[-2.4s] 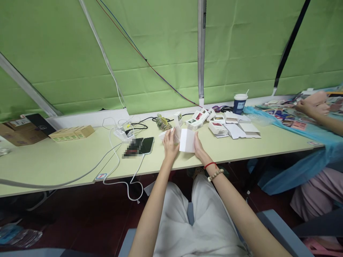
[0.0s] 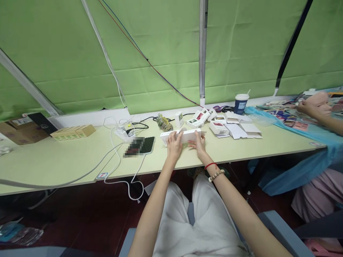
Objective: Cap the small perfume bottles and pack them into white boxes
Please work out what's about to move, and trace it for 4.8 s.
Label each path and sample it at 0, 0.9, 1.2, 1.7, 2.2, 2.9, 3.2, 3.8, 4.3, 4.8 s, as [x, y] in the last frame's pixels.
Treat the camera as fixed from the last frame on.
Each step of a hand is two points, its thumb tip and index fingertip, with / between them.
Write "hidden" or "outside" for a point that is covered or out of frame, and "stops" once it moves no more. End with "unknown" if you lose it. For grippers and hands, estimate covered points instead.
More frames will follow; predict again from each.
white printed perfume box: [170, 137] [170, 136] [170, 137] [171, 136] [173, 136] [171, 139] [173, 141] [178, 132] [180, 138] [182, 141]
left hand: [179, 143]/[182, 132] [179, 142]/[181, 132] [178, 143]/[180, 133] [179, 143]/[181, 134] [180, 142]/[183, 135] [180, 140]/[177, 133] [179, 140]/[179, 136] [178, 138]/[172, 131] [173, 137]/[172, 130] [174, 137]/[176, 132]
right hand: [195, 131]/[199, 133] [195, 132]/[195, 134] [194, 133]/[195, 134] [192, 132]/[198, 134] [194, 132]/[198, 134] [191, 135]/[197, 134] [187, 138]/[194, 130] [184, 139]/[193, 129] [185, 138]/[188, 132] [183, 140]/[184, 130]

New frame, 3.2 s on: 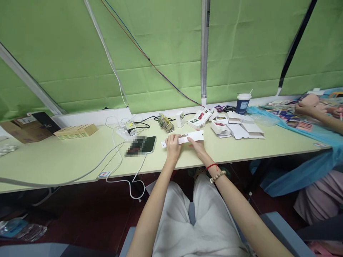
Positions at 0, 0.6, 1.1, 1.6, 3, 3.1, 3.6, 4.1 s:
white printed perfume box: [174, 141] [179, 132] [182, 137] [183, 141] [185, 145] stops
left hand: [180, 140]/[180, 136] [179, 137]/[174, 131] [175, 137]/[173, 129] [175, 137]/[177, 132] [180, 138]/[178, 135] stops
right hand: [188, 138]/[195, 129] [185, 139]/[195, 128] [186, 138]/[189, 132] [184, 139]/[185, 130] [187, 140]/[189, 134] [188, 140]/[189, 135] [187, 140]/[189, 137] [187, 140]/[190, 138]

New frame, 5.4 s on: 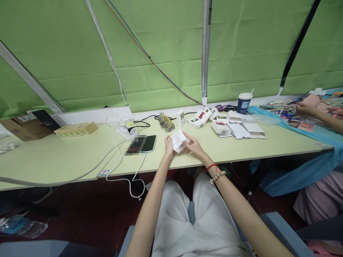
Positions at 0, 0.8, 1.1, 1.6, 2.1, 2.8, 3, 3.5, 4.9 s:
white printed perfume box: [178, 141] [179, 136] [178, 136] [177, 135] [175, 134] [175, 135] [175, 135] [176, 138] [185, 130]
right hand: [181, 141]/[183, 132] [180, 147]/[185, 132] [181, 146]/[185, 131] [181, 146]/[184, 132] [180, 142]/[182, 135] [182, 145]/[181, 138] [182, 145]/[182, 138] [180, 145]/[180, 140] [186, 135]/[186, 133]

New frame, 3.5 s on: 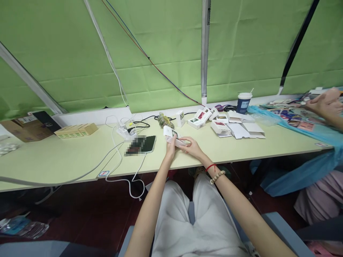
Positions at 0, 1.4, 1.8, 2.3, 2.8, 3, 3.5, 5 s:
white printed perfume box: [176, 138] [185, 131] [182, 128] [182, 128] [182, 128] [182, 127] [180, 128] [180, 125]
round greenish perfume bottle: [162, 120] [162, 120] [162, 120] [162, 120] [162, 120] [162, 120] [161, 121] [182, 132]
left hand: [176, 135]/[174, 133] [171, 138]/[163, 132] [173, 135]/[166, 127] [168, 133]/[166, 126] [164, 134]/[164, 126] [163, 132]/[157, 124] [168, 128]/[162, 124] [182, 132]/[179, 133]
right hand: [180, 146]/[179, 140] [185, 135]/[186, 134] [183, 130]/[184, 132] [183, 130]/[183, 132] [183, 130]/[183, 132] [183, 130]/[183, 132] [182, 133]/[181, 132] [190, 130]/[186, 125]

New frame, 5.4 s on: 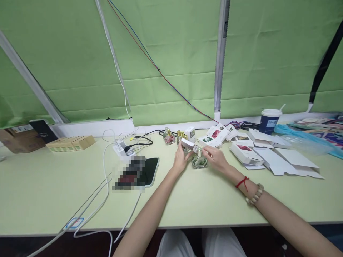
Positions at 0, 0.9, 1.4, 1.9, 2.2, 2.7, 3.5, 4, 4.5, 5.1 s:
white printed perfume box: [188, 146] [195, 150] [195, 148] [200, 151] [201, 147] [200, 149] stops
round greenish perfume bottle: [199, 161] [203, 157] [201, 148] [202, 151] [203, 146] hidden hidden hidden hidden hidden
left hand: [191, 151]/[183, 140] [190, 149]/[194, 148] [189, 143]/[189, 141] [203, 160]/[193, 137] [199, 152]/[193, 137] [201, 151]/[194, 136] [195, 147]/[191, 138] [194, 148]/[193, 139] [194, 147]/[195, 142] [192, 148]/[199, 145]
right hand: [203, 149]/[200, 153] [201, 154]/[196, 152] [200, 152]/[201, 144] [200, 153]/[202, 149] [203, 149]/[205, 139] [204, 145]/[204, 143] [210, 143]/[207, 141] [211, 144]/[205, 136] [210, 144]/[203, 142] [210, 145]/[207, 140]

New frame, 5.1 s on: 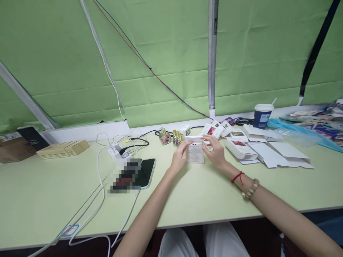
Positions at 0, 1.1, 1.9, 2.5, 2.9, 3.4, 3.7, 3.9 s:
left hand: [187, 147]/[193, 143] [188, 148]/[194, 143] [192, 150]/[193, 147] [197, 152]/[195, 147] stops
right hand: [204, 143]/[201, 139] [205, 140]/[207, 133] [202, 142]/[200, 142] [200, 145]/[198, 146] [198, 147]/[197, 147] [198, 146]/[197, 144] [199, 147]/[197, 144] [199, 150]/[198, 141]

